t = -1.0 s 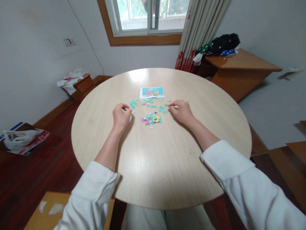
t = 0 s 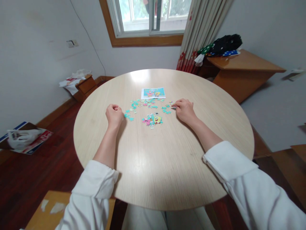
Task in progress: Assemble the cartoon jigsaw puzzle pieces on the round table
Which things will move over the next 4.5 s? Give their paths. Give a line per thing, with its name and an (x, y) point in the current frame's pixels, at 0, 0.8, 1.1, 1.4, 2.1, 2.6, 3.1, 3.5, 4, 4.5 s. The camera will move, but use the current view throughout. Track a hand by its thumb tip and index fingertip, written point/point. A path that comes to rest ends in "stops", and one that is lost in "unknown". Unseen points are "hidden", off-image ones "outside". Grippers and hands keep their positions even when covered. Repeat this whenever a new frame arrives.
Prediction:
left hand: (118, 109)/(119, 108) (121, 110)/(120, 110) (121, 110)/(120, 110) (121, 110)/(120, 110) (122, 110)/(120, 110) (130, 109)/(129, 110) (133, 110)/(131, 111) stops
right hand: (176, 106)/(170, 108) (150, 104)/(146, 103) (148, 104)/(147, 108) (150, 102)/(150, 105) (159, 108)/(156, 108) (162, 114)/(159, 114) (161, 114)/(158, 114) (161, 115)/(157, 112) (159, 113)/(158, 111) (158, 115)/(158, 112)

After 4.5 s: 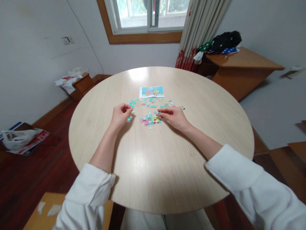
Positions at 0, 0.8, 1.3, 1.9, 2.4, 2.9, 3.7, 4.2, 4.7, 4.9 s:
left hand: (132, 109)/(131, 110) (132, 112)/(130, 111) (131, 112)/(130, 111) (134, 111)/(131, 111) (128, 108)/(127, 109) (125, 110)/(123, 110) stops
right hand: (156, 115)/(156, 112) (159, 114)/(157, 112) (159, 112)/(158, 108) (160, 111)/(159, 109) (163, 107)/(161, 106) (160, 107)/(160, 105) (149, 107)/(146, 108) (149, 108)/(148, 110) (153, 112)/(153, 112) (153, 113)/(153, 113)

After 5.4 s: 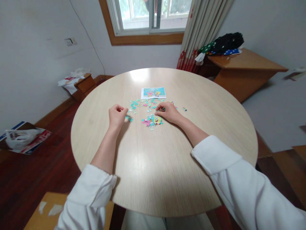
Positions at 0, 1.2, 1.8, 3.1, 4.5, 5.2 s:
puzzle piece with black patch: (156, 114) (158, 116) (157, 117) (156, 119) (156, 122) (156, 122)
right hand: (155, 114)/(156, 112) (157, 116)/(158, 116) (156, 118)/(156, 118) (156, 120)/(155, 119) (157, 122)/(154, 122) (155, 123)/(154, 122)

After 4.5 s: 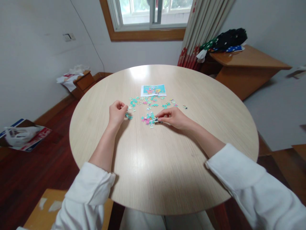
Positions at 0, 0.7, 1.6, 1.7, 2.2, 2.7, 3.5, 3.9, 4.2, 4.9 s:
left hand: (126, 108)/(125, 108) (126, 108)/(125, 108) (126, 107)/(125, 108) (126, 107)/(125, 108) (126, 108)/(125, 108) (143, 115)/(140, 116) (150, 124)/(151, 123) (150, 123)/(152, 125) (150, 123)/(152, 125) (148, 121)/(151, 122)
right hand: (157, 120)/(154, 120) (155, 121)/(154, 120) (157, 124)/(154, 125) (157, 124)/(154, 125) (157, 124)/(154, 126) (157, 124)/(153, 126) (156, 124)/(154, 126) (155, 124)/(154, 126) (155, 123)/(153, 123) (157, 116)/(159, 117)

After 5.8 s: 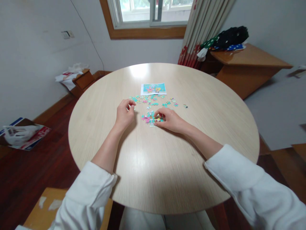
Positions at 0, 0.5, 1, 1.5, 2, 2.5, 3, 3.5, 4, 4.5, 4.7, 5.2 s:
left hand: (132, 106)/(135, 107) (129, 106)/(132, 106) (122, 104)/(125, 104) (122, 105)/(125, 104) (123, 105)/(125, 105) (124, 105)/(127, 105) (125, 104)/(128, 104) (124, 105)/(126, 106) (123, 106)/(125, 107) (122, 106)/(125, 106) (123, 105)/(125, 106) (126, 106)/(127, 106)
right hand: (155, 123)/(154, 118) (159, 120)/(153, 126) (159, 118)/(153, 121) (159, 118)/(151, 120) (158, 119)/(152, 123) (165, 110)/(158, 112) (166, 108)/(159, 109) (169, 102)/(163, 102) (174, 99)/(167, 97) (190, 98)/(182, 95) (191, 97)/(183, 95) (182, 98)/(176, 97)

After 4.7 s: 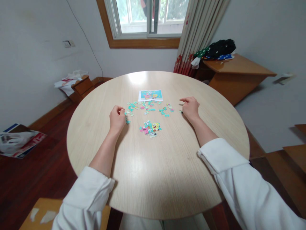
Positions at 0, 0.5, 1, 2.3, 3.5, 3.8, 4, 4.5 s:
right hand: (186, 103)/(179, 101) (178, 104)/(172, 103) (154, 106)/(151, 107) (150, 107)/(146, 109) (146, 109)/(142, 111) (146, 109)/(143, 112) (151, 105)/(146, 108) (156, 104)/(152, 106)

